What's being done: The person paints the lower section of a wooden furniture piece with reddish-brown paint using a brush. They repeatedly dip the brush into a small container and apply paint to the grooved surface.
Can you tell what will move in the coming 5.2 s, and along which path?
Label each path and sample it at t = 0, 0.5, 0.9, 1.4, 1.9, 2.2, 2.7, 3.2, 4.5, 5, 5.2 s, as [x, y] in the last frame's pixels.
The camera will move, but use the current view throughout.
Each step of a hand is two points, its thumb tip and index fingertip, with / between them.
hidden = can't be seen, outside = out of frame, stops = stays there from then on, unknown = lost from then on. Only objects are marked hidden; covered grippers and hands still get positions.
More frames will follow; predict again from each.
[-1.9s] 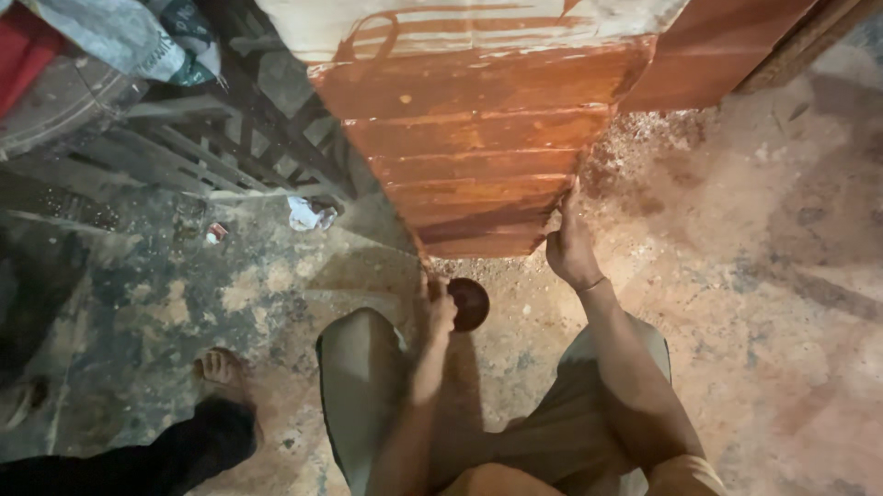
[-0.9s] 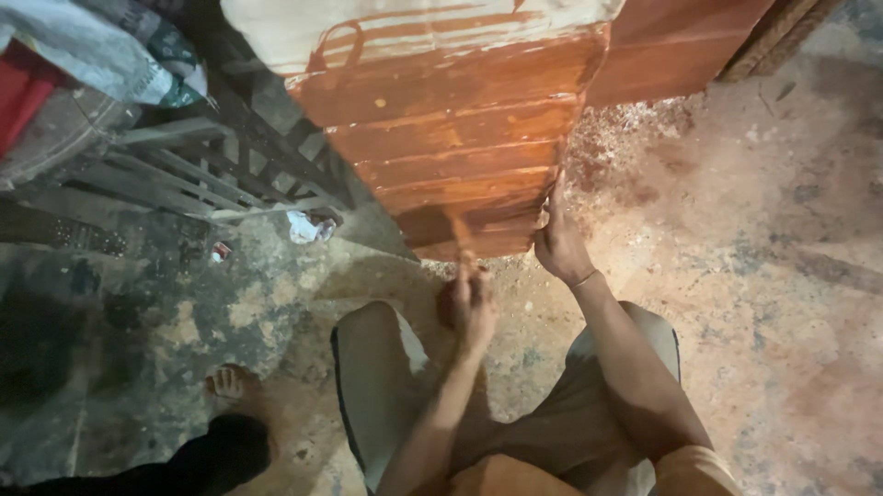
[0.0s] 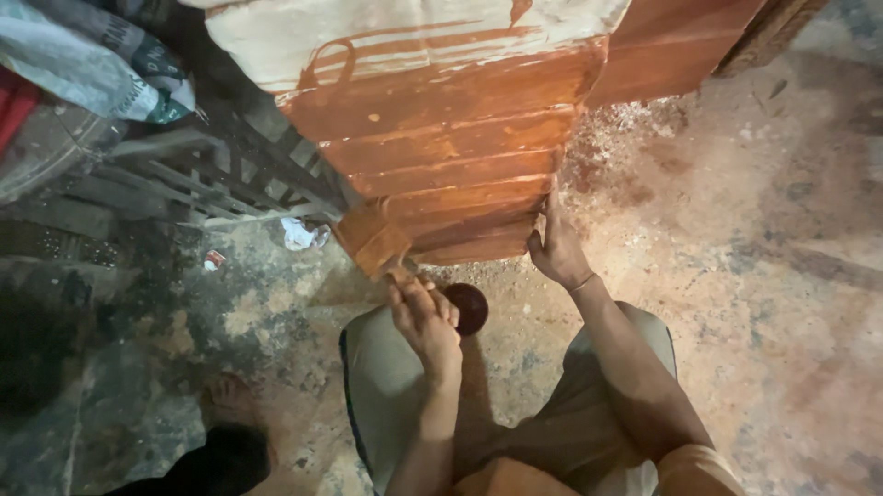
wide flat paintbrush: [381, 251] [532, 215] [348, 233] [482, 186] [388, 180] [585, 164] [313, 198] [537, 179] [395, 208] [576, 186] [468, 165]
left hand: [418, 284]/[420, 262] [525, 278]/[520, 242] [398, 282]/[386, 258] [476, 254]/[471, 210] [428, 258]/[406, 210] [548, 274]/[546, 201] [364, 259]/[317, 221] [502, 282]/[509, 215] [416, 274]/[396, 234] [551, 278]/[544, 219] [472, 248]/[455, 201]
right hand: [537, 232]/[558, 177] [525, 233]/[547, 184] [527, 232]/[555, 178] [526, 233]/[554, 176] [530, 236]/[558, 182] [520, 221]/[530, 184] [504, 183]/[532, 127] [522, 187]/[541, 143] [514, 208]/[557, 151] stops

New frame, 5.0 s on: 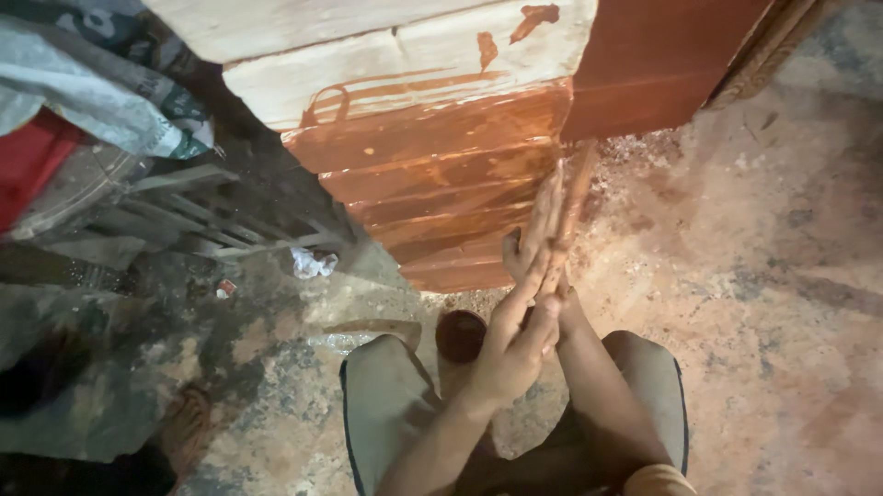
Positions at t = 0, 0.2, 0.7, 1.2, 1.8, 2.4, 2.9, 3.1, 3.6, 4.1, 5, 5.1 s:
wide flat paintbrush: [570, 214] [469, 196] [402, 225] [328, 266] [490, 259] [482, 264] [424, 267] [406, 275] [528, 256] [379, 290] [426, 293] [469, 288]
left hand: [548, 301]/[542, 244] [474, 273]/[457, 228] [436, 296]/[415, 255] [356, 320]/[352, 297] [480, 323]/[479, 286] [500, 310]/[484, 277] [445, 316]/[432, 289] [436, 313]/[430, 288] [506, 321]/[510, 283] [402, 329]/[389, 313] [446, 320]/[433, 301] [480, 324]/[473, 299]
right hand: [518, 230]/[553, 178] [519, 230]/[552, 176] [518, 230]/[550, 184] [519, 236]/[549, 183] [537, 228]/[557, 182] [561, 227]/[548, 177] [569, 223]/[554, 179] [565, 224]/[553, 179] [559, 225]/[549, 179] stops

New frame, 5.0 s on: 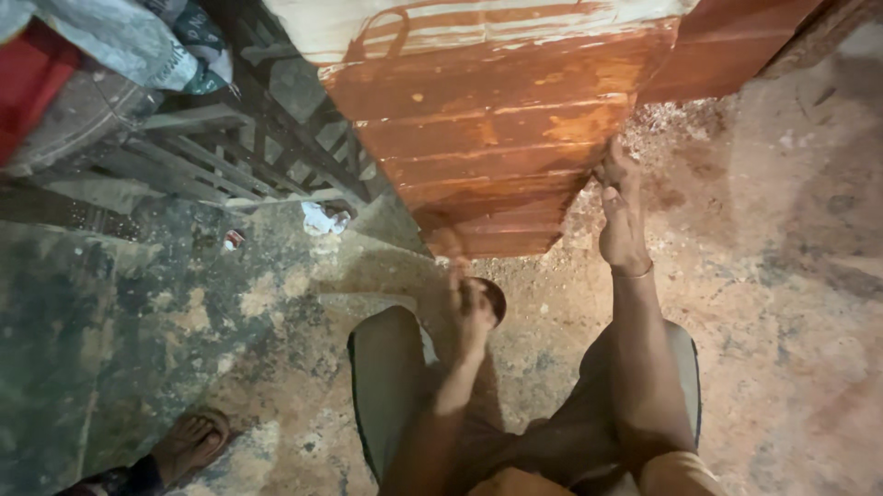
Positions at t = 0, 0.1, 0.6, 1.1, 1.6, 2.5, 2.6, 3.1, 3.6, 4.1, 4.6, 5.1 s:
wide flat paintbrush: [450, 251] [496, 251] [397, 266] [522, 262] [422, 222] [480, 262] [494, 265] [416, 213] [433, 221] [491, 250] [629, 159] [559, 279]
left hand: [468, 281]/[456, 260] [503, 289]/[499, 263] [409, 276]/[412, 267] [514, 304]/[511, 278] [441, 291]/[418, 250] [476, 318]/[474, 293] [462, 333]/[474, 309] [358, 227]/[382, 198] [363, 219]/[390, 194] [376, 218]/[393, 189] [369, 212]/[396, 182] [376, 216]/[387, 189]
right hand: [611, 191]/[615, 141] [611, 190]/[613, 141] [616, 191]/[612, 143] [617, 195]/[614, 147] [613, 192]/[614, 145] [496, 312]/[484, 297] [493, 305]/[473, 301] [425, 257]/[415, 249] [447, 251]/[419, 247] [489, 281]/[482, 267] [632, 252]/[590, 217] [558, 287]/[548, 285]

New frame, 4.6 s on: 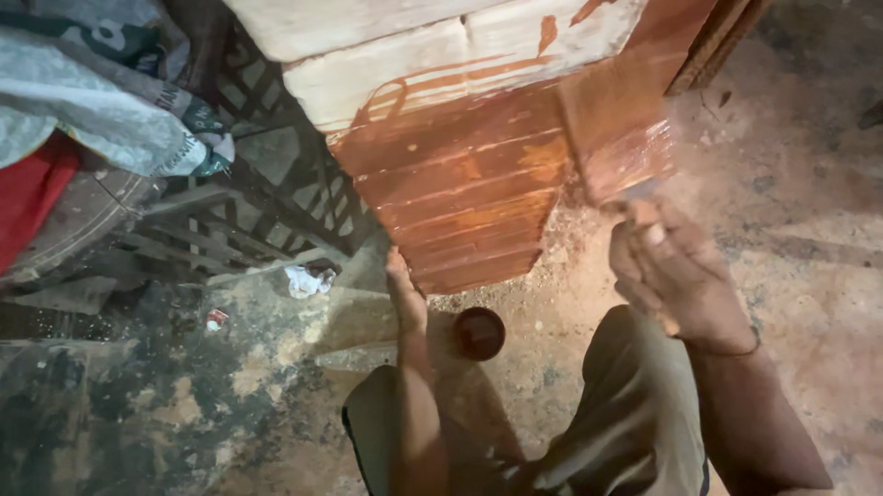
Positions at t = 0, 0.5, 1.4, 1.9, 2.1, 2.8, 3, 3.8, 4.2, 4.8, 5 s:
wide flat paintbrush: [625, 158] [572, 284] [542, 263] [641, 220] [568, 240] [600, 226] [656, 206] [572, 228] [529, 275] [494, 353] [489, 350]
left hand: [389, 267]/[402, 236] [394, 271]/[394, 246] [401, 270]/[395, 243] [401, 269]/[391, 253] [400, 270]/[390, 251] [401, 264]/[388, 244] [400, 263]/[386, 245] [390, 271]/[383, 248] [389, 278]/[379, 253] [388, 286]/[391, 257] [392, 283]/[390, 254]
right hand: [650, 226]/[607, 210] [574, 291]/[564, 292] [553, 282]/[541, 292] [626, 273]/[634, 244] [568, 307]/[577, 251] [604, 285]/[608, 243] [641, 265]/[655, 229] [576, 282]/[579, 243] [554, 315]/[546, 282] [506, 364]/[500, 357] [504, 363]/[495, 356]

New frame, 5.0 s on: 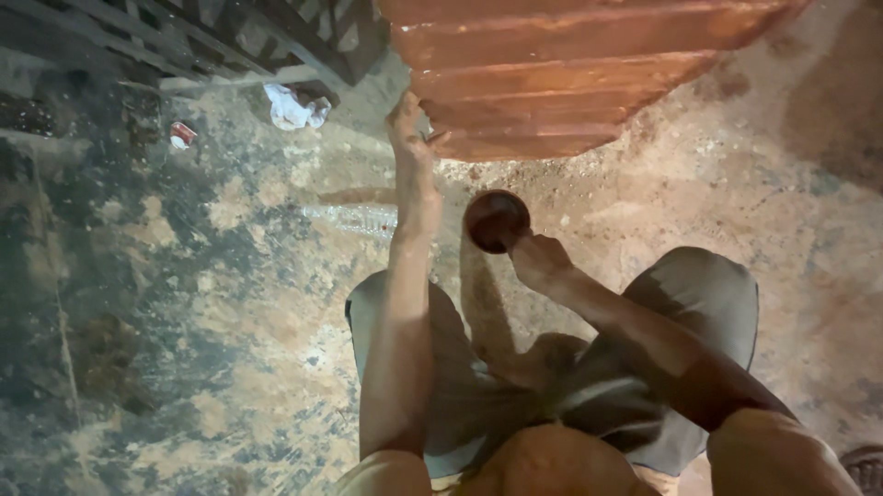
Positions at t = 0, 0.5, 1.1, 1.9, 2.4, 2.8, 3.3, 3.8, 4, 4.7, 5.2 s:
wide flat paintbrush: [506, 234] [533, 214] [529, 217] [558, 207] [754, 146] [623, 133] [680, 140] [551, 146] [507, 181] [517, 163] [647, 168]
left hand: [408, 148]/[408, 91] [404, 144]/[406, 85] [408, 140]/[406, 82] [405, 140]/[408, 83] [413, 133]/[417, 81] [405, 130]/[418, 79] [406, 138]/[418, 76] [405, 134]/[416, 76] stops
right hand: [520, 253]/[510, 242] [564, 231]/[553, 218] [569, 239]/[550, 220] [599, 245]/[586, 211] [734, 230]/[761, 179] [593, 217]/[601, 168] [661, 232]/[681, 182] [573, 230]/[556, 197] [528, 240]/[528, 207] [516, 232]/[528, 201] [606, 207]/[629, 187]

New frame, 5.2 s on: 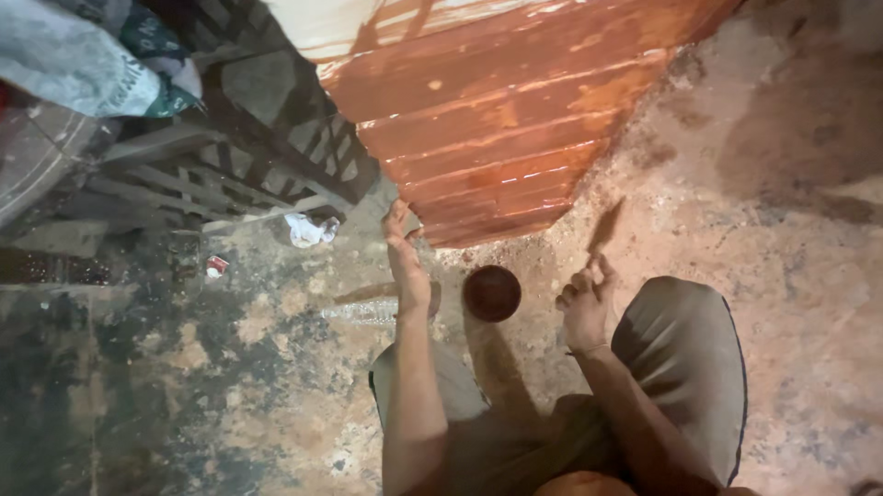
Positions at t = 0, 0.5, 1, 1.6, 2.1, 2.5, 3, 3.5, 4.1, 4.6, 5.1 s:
wide flat paintbrush: [602, 237] [438, 285] [557, 232] [601, 222] [437, 249] [605, 224] [468, 259] [549, 215] [657, 171] [405, 236] [721, 145]
right hand: [578, 275]/[593, 255] [456, 306]/[450, 290] [555, 289]/[555, 264] [589, 279]/[604, 251] [469, 305]/[460, 287] [585, 286]/[609, 252] [493, 305]/[492, 276] [557, 278]/[551, 248] [644, 252]/[660, 219] [455, 313]/[439, 278] [672, 239]/[719, 188]

